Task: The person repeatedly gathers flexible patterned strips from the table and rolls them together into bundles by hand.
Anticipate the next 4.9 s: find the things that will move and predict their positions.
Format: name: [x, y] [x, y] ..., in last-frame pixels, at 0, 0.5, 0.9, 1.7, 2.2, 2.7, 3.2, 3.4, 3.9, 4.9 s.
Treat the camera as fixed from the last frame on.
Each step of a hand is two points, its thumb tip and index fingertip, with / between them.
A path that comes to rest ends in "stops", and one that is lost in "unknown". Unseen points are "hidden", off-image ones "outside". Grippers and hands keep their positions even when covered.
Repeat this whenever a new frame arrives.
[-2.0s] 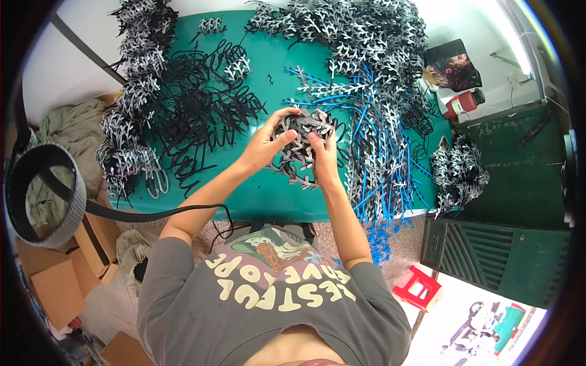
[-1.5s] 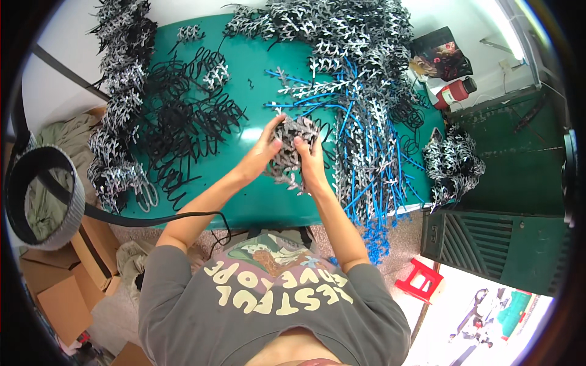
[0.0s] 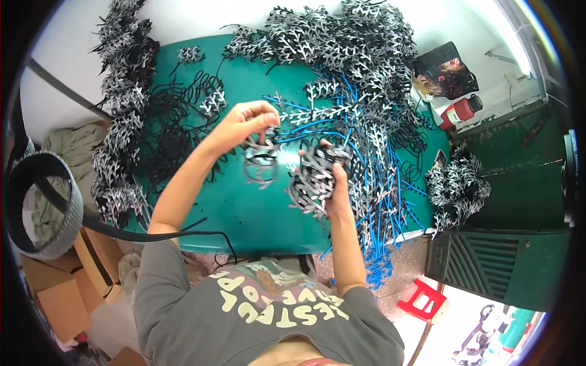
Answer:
large rolled bundle of silver-black leaf strips: [318, 178] [264, 208] [250, 203] [246, 192] [227, 187] [206, 181] [284, 174] [320, 167] [355, 183] [287, 165]
coiled silver-black leaf strip: [262, 157] [228, 186] [211, 197] hidden hidden hidden hidden hidden hidden hidden
coiled silver-black leaf strip: [322, 89] [322, 89] [322, 89] [322, 89] [322, 89] [322, 89] [322, 89] [322, 89] [321, 92] [247, 157]
left hand: [275, 116]/[276, 122] [212, 171]/[228, 155] [202, 194]/[208, 166] [216, 184]/[230, 162] [216, 181]/[230, 162] [184, 162]/[230, 151] [273, 170]/[276, 141] [293, 136]/[312, 130] [320, 102]/[308, 87] [243, 159]/[228, 122]
right hand: [336, 163]/[322, 144] [288, 189]/[263, 170] [246, 194]/[263, 160] [245, 181]/[262, 154] [244, 183]/[250, 158] [270, 201]/[264, 192] [277, 188]/[299, 157] [308, 175]/[328, 158] [377, 180]/[366, 170] [298, 154]/[306, 131]

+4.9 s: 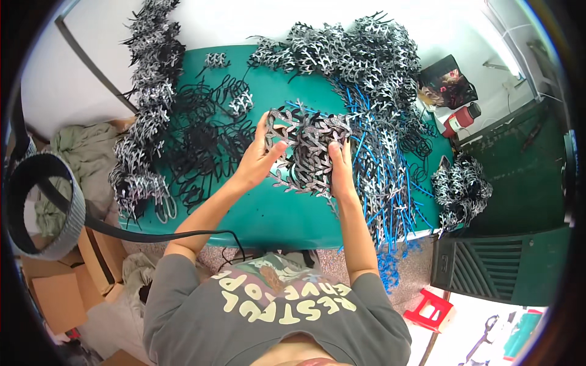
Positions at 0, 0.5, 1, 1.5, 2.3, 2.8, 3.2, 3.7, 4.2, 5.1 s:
large rolled bundle of silver-black leaf strips: [318, 153] [296, 176] [295, 175] [306, 173] [293, 171] [294, 178] [301, 187] [334, 179] [404, 179] hidden
coiled silver-black leaf strip: [283, 145] [261, 171] [260, 164] [271, 162] hidden hidden hidden hidden hidden hidden
left hand: [283, 143]/[267, 113] [259, 162]/[261, 142] [238, 149]/[259, 136] [271, 164]/[259, 129] [276, 180]/[259, 137] [262, 152]/[266, 132] [288, 156]/[301, 146] [320, 145]/[337, 163] [372, 155]/[379, 161] [326, 146]/[322, 145]
right hand: [329, 142]/[333, 126] [303, 165]/[311, 145] [302, 165]/[312, 142] [317, 160]/[327, 142] [307, 165]/[319, 143] [305, 168]/[314, 150] [313, 177]/[316, 163] [348, 174]/[371, 164] [393, 190]/[422, 174] [363, 93]/[372, 75]

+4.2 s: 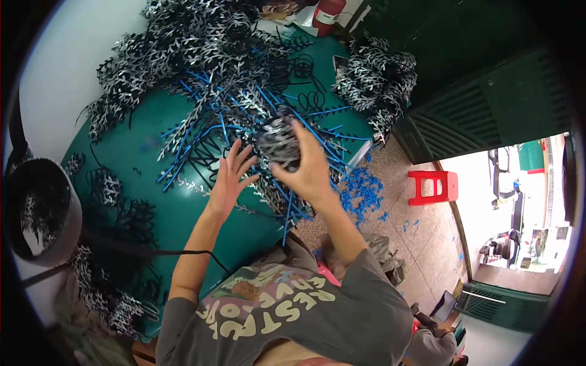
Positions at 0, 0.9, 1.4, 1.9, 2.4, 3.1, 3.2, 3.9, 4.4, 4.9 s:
coiled silver-black leaf strip: hidden [177, 61] [139, 142] [130, 172] [126, 182] [128, 274] [126, 277] [138, 270] [136, 262] [142, 265]
roll of silver-black leaf strips: hidden hidden hidden [138, 48] [142, 126] [130, 256] [131, 251] [153, 267] [150, 255] [158, 247]
left hand: [219, 155]/[242, 141] [182, 175]/[185, 167] [133, 146]/[152, 131] [136, 176]/[136, 167] [118, 197]/[127, 181] [119, 280]/[128, 263] [119, 285]/[125, 266] [123, 278]/[124, 254] [125, 274]/[125, 247] [131, 275]/[122, 248]
right hand: [277, 165]/[297, 121] [186, 76]/[179, 52] [158, 150]/[145, 136] [140, 59]/[132, 57] [141, 117]/[140, 112] [144, 282]/[109, 226] [136, 273]/[113, 220] [158, 274]/[130, 247] [150, 257]/[137, 230] [156, 245]/[147, 221]

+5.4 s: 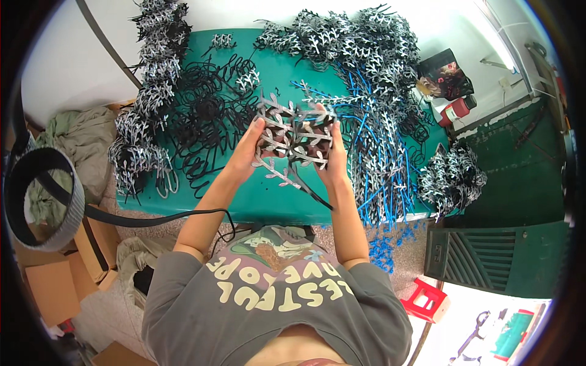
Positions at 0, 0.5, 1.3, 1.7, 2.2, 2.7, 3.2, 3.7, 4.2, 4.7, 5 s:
coiled silver-black leaf strip: [276, 131] [271, 132] [282, 137] [289, 135] hidden hidden hidden hidden hidden hidden hidden
roll of silver-black leaf strips: [314, 137] [310, 149] [311, 148] [315, 139] [314, 135] [320, 135] [333, 132] [351, 155] [354, 152] [342, 138] [315, 158]
coiled silver-black leaf strip: hidden hidden hidden hidden hidden hidden hidden [313, 48] [319, 66] [333, 97] [309, 117]
left hand: [258, 118]/[276, 118] [254, 123]/[270, 119] [277, 130]/[273, 112] [283, 132]/[277, 114] [303, 137]/[294, 108] [318, 133]/[306, 113] [329, 124]/[327, 115] [316, 80]/[313, 63] [322, 79]/[322, 73] [320, 105]/[313, 97] [307, 141]/[305, 107]
right hand: [338, 121]/[321, 108] [324, 147]/[310, 126] [329, 131]/[324, 116] [337, 123]/[328, 110] [346, 119]/[332, 109] [346, 120]/[333, 114] [343, 124]/[345, 117] [365, 141]/[361, 138] [374, 138]/[362, 134] [365, 120]/[347, 113] [328, 139]/[311, 135]

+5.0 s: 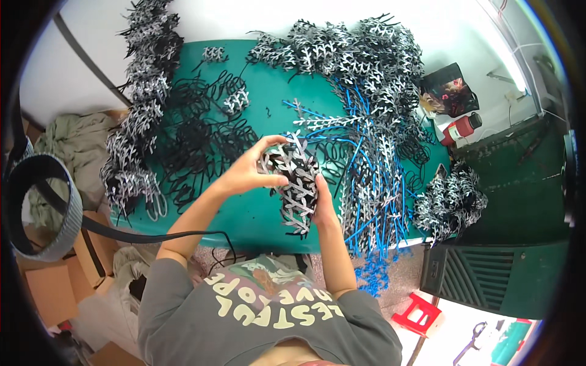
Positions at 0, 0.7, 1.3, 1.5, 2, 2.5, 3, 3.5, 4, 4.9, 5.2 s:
roll of silver-black leaf strips: [299, 194] [304, 211] [303, 264] [317, 238] [308, 198] [301, 200] [296, 196] [291, 194] [300, 190] [362, 162] [348, 153]
coiled silver-black leaf strip: [288, 157] [263, 175] [264, 233] [262, 220] [272, 190] [268, 179] hidden hidden hidden hidden hidden
coiled silver-black leaf strip: hidden hidden hidden hidden hidden hidden hidden hidden hidden [323, 68] [325, 130]
left hand: [286, 183]/[287, 141] [200, 150]/[202, 144] [253, 175]/[280, 210] [248, 177]/[289, 198] [267, 186]/[271, 151] [273, 180]/[265, 149] [279, 192]/[273, 154] [283, 183]/[282, 150] [298, 173]/[296, 151] [317, 74]/[308, 69] [316, 135]/[311, 120]
right hand: [313, 175]/[297, 167] [337, 183]/[294, 166] [338, 292]/[272, 246] [326, 256]/[297, 203] [325, 172]/[316, 160] [314, 180]/[318, 162] [323, 176]/[325, 159] [317, 177]/[319, 164] [293, 188]/[316, 169] [373, 158]/[374, 145] [365, 143]/[350, 129]

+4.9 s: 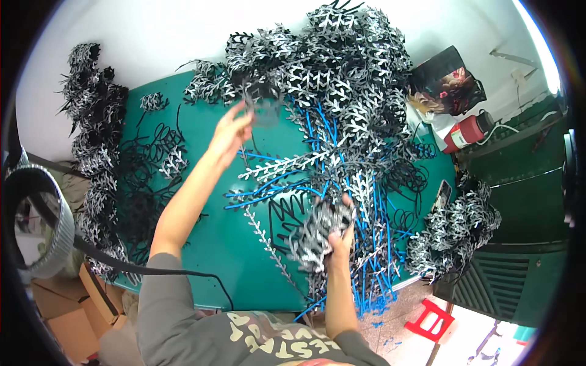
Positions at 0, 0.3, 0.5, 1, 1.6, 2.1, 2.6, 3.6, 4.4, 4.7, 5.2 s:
roll of silver-black leaf strips: [320, 233] [295, 231] [275, 258] [204, 296] [201, 294] [210, 261] [286, 237] [284, 245] [211, 327] [217, 314] [219, 309]
coiled silver-black leaf strip: [262, 99] [260, 204] [226, 247] [175, 285] [176, 294] hidden hidden hidden hidden hidden hidden
coiled silver-black leaf strip: hidden hidden hidden hidden hidden hidden hidden [222, 165] [164, 289] [163, 284] [169, 303]
left hand: [251, 114]/[246, 103] [245, 218]/[242, 190] [214, 259]/[205, 224] [161, 280]/[169, 254] [149, 288]/[174, 246] [177, 254]/[188, 211] [248, 165]/[263, 146] [202, 165]/[212, 155] [144, 292]/[158, 250] [137, 288]/[136, 243] [161, 314]/[162, 268]
right hand: [330, 235]/[342, 200] [313, 221]/[300, 190] [293, 241]/[260, 220] [192, 299]/[215, 258] [200, 289]/[221, 252] [208, 258]/[234, 220] [296, 229]/[310, 212] [301, 241]/[291, 220] [210, 343]/[210, 279] [222, 323]/[220, 278] [245, 302]/[202, 287]

